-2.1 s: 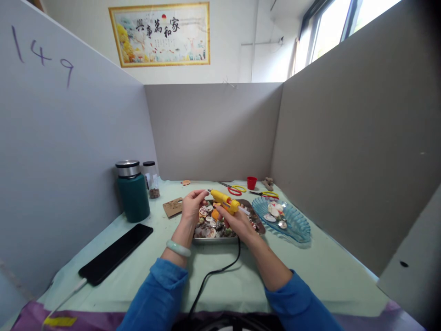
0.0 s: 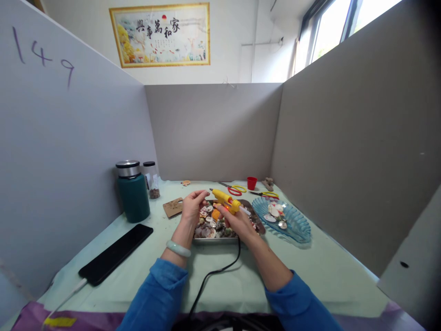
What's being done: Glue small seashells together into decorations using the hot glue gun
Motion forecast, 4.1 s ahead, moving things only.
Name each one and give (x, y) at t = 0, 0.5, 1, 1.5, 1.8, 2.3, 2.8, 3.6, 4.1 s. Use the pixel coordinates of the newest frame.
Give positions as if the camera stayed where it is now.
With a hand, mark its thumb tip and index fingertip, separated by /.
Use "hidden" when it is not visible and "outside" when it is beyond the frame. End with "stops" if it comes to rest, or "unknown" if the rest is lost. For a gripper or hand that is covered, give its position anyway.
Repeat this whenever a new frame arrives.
yellow hot glue gun: (227, 200) (226, 201) (226, 200) (227, 199) (227, 200) (232, 197) (243, 192) stops
small pale seashell: (207, 193) (207, 193) (208, 192) (208, 192) (207, 192) (210, 191) (226, 201) (229, 201) (230, 200)
left hand: (208, 192)/(206, 192) (208, 192)/(206, 192) (209, 192)/(207, 192) (209, 192)/(206, 192) (208, 192)/(205, 191) (211, 193)/(208, 192) (226, 203)/(224, 204) (220, 227)/(218, 224) (222, 211)/(220, 205)
right hand: (219, 206)/(218, 211) (219, 206)/(218, 213) (219, 206)/(218, 213) (219, 205)/(220, 214) (218, 206)/(218, 211) (222, 204)/(222, 206) (229, 200)/(231, 195) stops

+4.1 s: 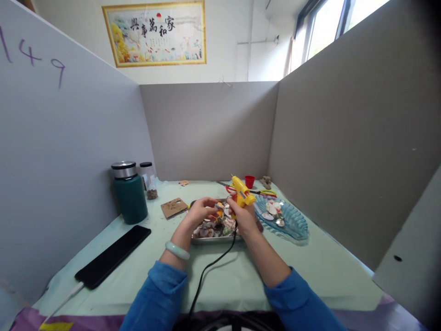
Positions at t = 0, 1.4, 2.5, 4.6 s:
yellow hot glue gun: (243, 190) (234, 194) (234, 194) hidden
right hand: (228, 198)/(231, 194) (223, 202)/(224, 199) (223, 203)/(223, 199) unknown

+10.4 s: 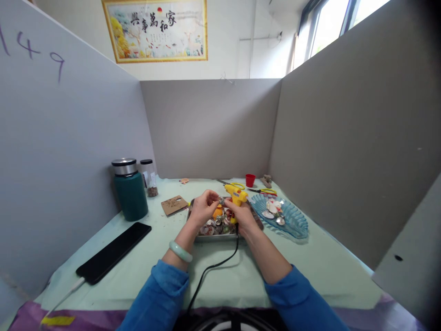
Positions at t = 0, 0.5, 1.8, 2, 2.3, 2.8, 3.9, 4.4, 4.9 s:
yellow hot glue gun: (237, 194) (239, 193) (238, 195) (236, 195) (224, 206) (222, 209) stops
small pale seashell: (223, 201) (224, 199) (224, 199) (223, 199) (212, 194) (220, 197) (223, 197) stops
small grey patterned seashell: (220, 202) (223, 200) (222, 200) (221, 200) (211, 195) (218, 196) (221, 196) stops
left hand: (218, 202)/(217, 198) (222, 202)/(220, 200) (224, 206)/(224, 197) (223, 204)/(222, 196) (217, 195)/(213, 191) (222, 199)/(219, 194) (222, 201)/(223, 194) stops
right hand: (224, 200)/(227, 200) (226, 199)/(228, 198) (225, 198)/(227, 200) (225, 199)/(226, 201) (225, 213)/(229, 206) (225, 201)/(225, 197) stops

